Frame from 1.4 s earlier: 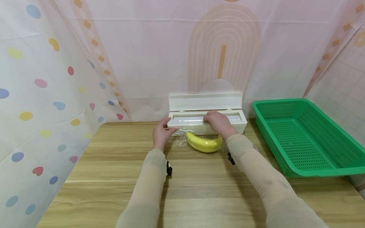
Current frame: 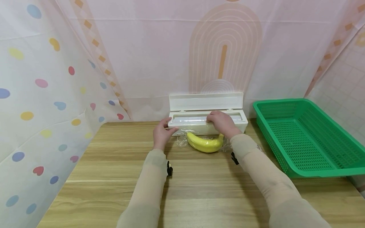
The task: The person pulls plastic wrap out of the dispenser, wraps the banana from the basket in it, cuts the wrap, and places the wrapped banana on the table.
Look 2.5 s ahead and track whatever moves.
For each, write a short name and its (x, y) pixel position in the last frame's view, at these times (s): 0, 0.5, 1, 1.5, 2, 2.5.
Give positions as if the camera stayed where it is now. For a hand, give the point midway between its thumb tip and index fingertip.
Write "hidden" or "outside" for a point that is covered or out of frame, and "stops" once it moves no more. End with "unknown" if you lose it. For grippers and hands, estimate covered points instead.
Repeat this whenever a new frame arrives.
right hand: (200, 122) (202, 122) (212, 121) (216, 122) (218, 121) (223, 121)

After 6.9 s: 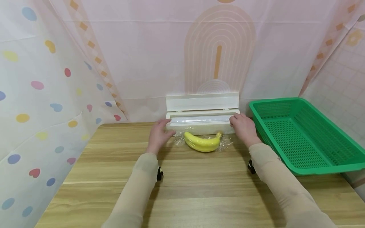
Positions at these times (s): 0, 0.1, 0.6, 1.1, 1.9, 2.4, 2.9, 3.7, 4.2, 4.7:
left hand: (165, 125) (166, 127) (168, 129) (172, 128) (169, 129) (168, 132) (168, 133) (168, 136) (164, 138) (164, 136)
right hand: (223, 125) (224, 125) (224, 127) (223, 128) (224, 128) (225, 131) (225, 134) (224, 137) (226, 137) (218, 136)

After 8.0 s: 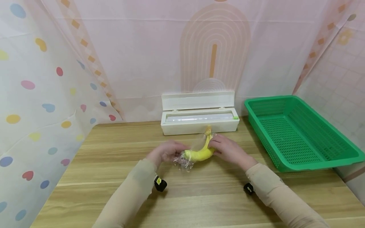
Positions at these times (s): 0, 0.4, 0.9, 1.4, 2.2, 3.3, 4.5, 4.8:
bunch of yellow bananas: (202, 154) (205, 155) (208, 156) (209, 157) (209, 156) (208, 159) (204, 164) (203, 165)
sheet of clear plastic wrap: (200, 152) (202, 154) (207, 156) (208, 157) (208, 156) (208, 159) (204, 164) (203, 165)
left hand: (182, 150) (184, 154) (191, 164) (192, 164) (196, 138) (201, 143) (196, 144) (195, 144)
right hand: (202, 151) (204, 152) (207, 151) (210, 148) (209, 136) (204, 142) (198, 142) (197, 143)

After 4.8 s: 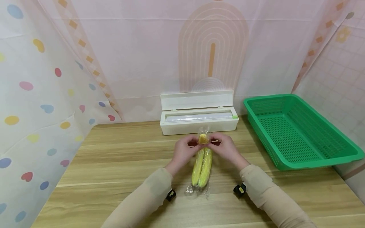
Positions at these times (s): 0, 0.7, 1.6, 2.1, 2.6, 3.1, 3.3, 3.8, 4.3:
bunch of yellow bananas: (202, 164) (202, 165) (200, 167) stops
sheet of clear plastic wrap: (202, 164) (202, 165) (200, 167) stops
left hand: (194, 144) (187, 144) (192, 146) (192, 147) (193, 151) (194, 152) (194, 152) (195, 156) (191, 157)
right hand: (196, 142) (196, 144) (193, 145) (201, 151) (196, 154) (195, 154) (195, 153) (196, 155) (198, 156)

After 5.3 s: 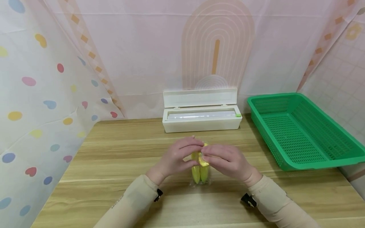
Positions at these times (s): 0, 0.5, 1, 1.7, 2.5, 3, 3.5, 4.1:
left hand: (194, 155) (192, 151) (190, 151) (191, 157) (191, 159) (190, 162) (189, 162) (187, 159)
right hand: (196, 159) (195, 159) (194, 160) (193, 157) (199, 151) (199, 147) (192, 152) (191, 156)

